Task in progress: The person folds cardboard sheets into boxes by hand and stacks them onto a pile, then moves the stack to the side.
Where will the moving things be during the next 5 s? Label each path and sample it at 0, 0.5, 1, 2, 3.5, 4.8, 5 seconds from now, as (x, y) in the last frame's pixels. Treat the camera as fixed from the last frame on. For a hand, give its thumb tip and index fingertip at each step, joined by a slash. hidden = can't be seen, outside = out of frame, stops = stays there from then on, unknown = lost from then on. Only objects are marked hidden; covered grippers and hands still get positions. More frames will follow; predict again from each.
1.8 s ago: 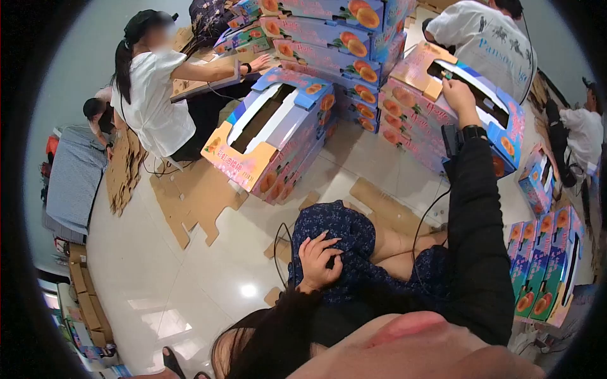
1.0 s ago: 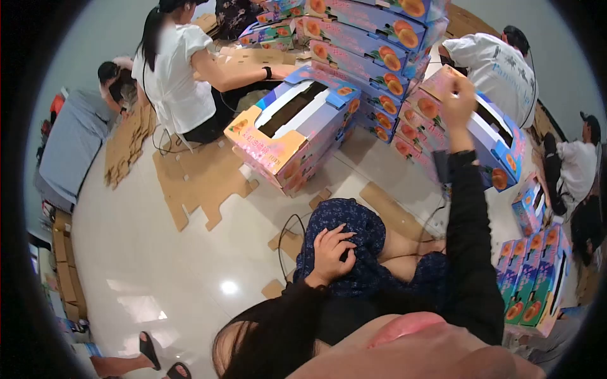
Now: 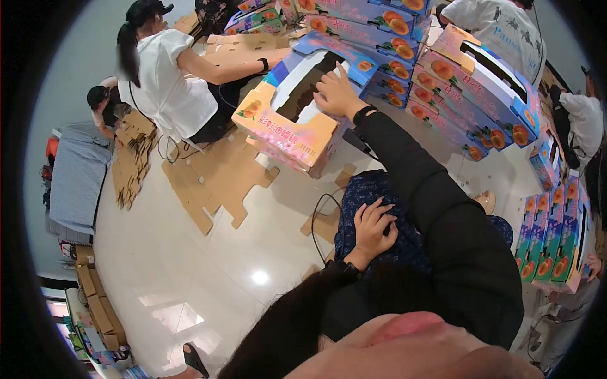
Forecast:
peach-print cardboard box: (305, 97) (368, 125) (546, 73) (495, 68) (517, 100) stops
peach-print cardboard box: (299, 161) (299, 161) (299, 161) (299, 161) (314, 122) (494, 34) (497, 36)
right hand: (315, 95)/(322, 91) (391, 153)/(404, 156) (552, 57)/(559, 66) (470, 32)/(475, 32) (310, 130)/(320, 124) (486, 8)/(493, 13) (492, 7)/(498, 12)

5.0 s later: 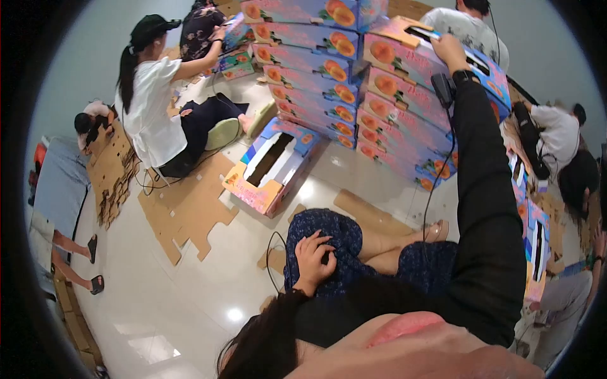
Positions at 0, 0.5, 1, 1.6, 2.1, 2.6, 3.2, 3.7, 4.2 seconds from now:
peach-print cardboard box: (436, 66) (493, 108) stops
left hand: (330, 253)/(331, 250) (362, 214)/(358, 204) (375, 190)/(372, 184) (379, 201)/(378, 195) stops
right hand: (431, 37)/(439, 41) (439, 188)/(449, 186) (429, 206)/(436, 201) (420, 217)/(424, 216) (433, 189)/(441, 189) (421, 174)/(418, 167) (423, 179)/(423, 171) (424, 176)/(424, 174) (425, 186)/(428, 173)

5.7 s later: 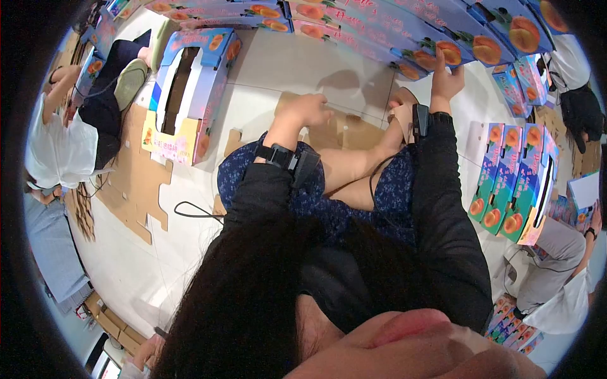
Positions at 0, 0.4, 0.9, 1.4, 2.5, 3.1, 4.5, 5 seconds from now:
peach-print cardboard box: (432, 17) (432, 17) (432, 17) (432, 17) (432, 17) (432, 17) outside outside
peach-print cardboard box: (498, 17) (498, 17) (498, 17) (498, 17) (498, 17) (498, 17) outside outside
stack of peach-print boxes: (370, 36) (363, 36) (366, 37) (355, 34) (337, 38) (351, 32) (349, 33) (356, 29)
left hand: (329, 115)/(322, 102) (331, 115)/(324, 102) (315, 44)/(310, 34) (348, 30)/(343, 27) (339, 25)/(341, 24) (334, 28)/(340, 29) outside outside
right hand: (437, 50)/(448, 52) (434, 47)/(445, 50) (434, 53)/(449, 50) (415, 52)/(420, 50) (350, 1)/outside (356, 9)/(339, 7) (517, 48)/(497, 30) (508, 37)/(492, 20)

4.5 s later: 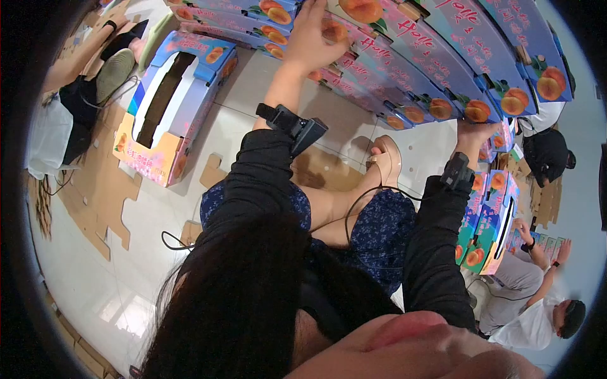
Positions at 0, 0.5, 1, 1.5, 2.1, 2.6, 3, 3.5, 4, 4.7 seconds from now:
peach-print cardboard box: (419, 52) (420, 47) (420, 46) (417, 44) (421, 40) (427, 44) (423, 46) stops
peach-print cardboard box: (469, 38) (467, 35) (471, 28) (461, 17) (462, 18) (466, 17) (464, 18) (465, 17) (461, 15) (457, 12)
peach-print cardboard box: (526, 38) (529, 44) (529, 43) (507, 16) (504, 9) outside (501, 2) (500, 7) outside (506, 6)
left hand: (346, 35)/outside (349, 39)/outside (343, 39)/outside (342, 41)/outside (350, 45)/outside (347, 42)/outside (347, 41)/outside (352, 45)/outside (347, 45)/outside (336, 42)/outside
right hand: (501, 112)/(485, 94) (496, 103)/(484, 86) (507, 114)/(502, 101) (481, 74)/(528, 105) (482, 83)/(527, 109) (522, 60)/(581, 98) (528, 70)/(575, 97) (527, 74)/(572, 99) (503, 92)/(530, 106) (490, 92)/(504, 92)

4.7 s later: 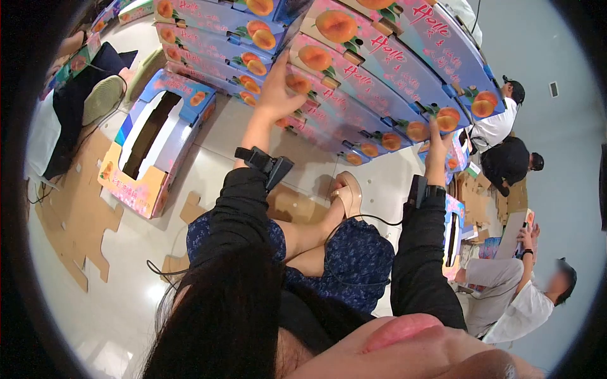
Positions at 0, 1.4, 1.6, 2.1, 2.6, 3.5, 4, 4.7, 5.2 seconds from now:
peach-print cardboard box: (368, 90) (380, 103) (380, 102) (392, 106) (393, 116) stops
peach-print cardboard box: (394, 62) (405, 72) (401, 71) (430, 97) (432, 103) stops
peach-print cardboard box: (441, 43) outside outside outside (382, 0) (455, 73) stops
peach-print cardboard box: (156, 140) (156, 140) (156, 140) (156, 140) (156, 140) (151, 135) (154, 142) (139, 175) (169, 149)
stack of peach-print boxes: (330, 128) (334, 127) (333, 127) (343, 133) (354, 141) stops
left hand: (303, 92)/(287, 52) (278, 117)/(272, 103) (278, 117)/(273, 102) (290, 127)/(291, 106) (293, 132)/(294, 106) (168, 190)/(152, 175) (170, 191)/(135, 166) (164, 245)/(131, 222) (165, 268)/(140, 288)
right hand: (432, 119)/(445, 116) (384, 159)/(374, 154) (384, 158)/(374, 154) (400, 165)/(380, 163) (392, 171)/(381, 167) (387, 236)/(379, 231) (406, 241)/(398, 230) (404, 238)/(397, 228) (407, 234)/(398, 217)

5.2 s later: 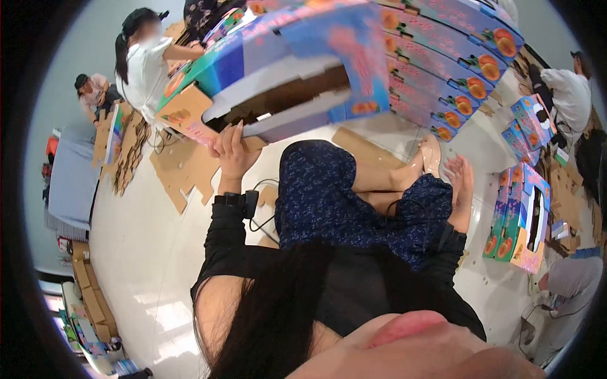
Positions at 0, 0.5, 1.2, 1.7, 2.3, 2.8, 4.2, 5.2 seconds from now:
peach-print cardboard box: (280, 81) (372, 155) (383, 156) (365, 117) (394, 128) (465, 111) outside (464, 6)
left hand: (260, 141)/(241, 123) (295, 131)/(307, 122) (334, 131)/(354, 125) (292, 124)/(312, 109) (310, 153)/(335, 127) (356, 124)/(344, 106) (362, 132)/(363, 127) (361, 141)/(362, 138)
right hand: (464, 164)/(459, 155) (430, 261)/(423, 192) (428, 218)/(445, 166) (430, 234)/(438, 198) (424, 210)/(427, 196) (475, 218)/(469, 198) (486, 3)/outside (482, 2)/outside

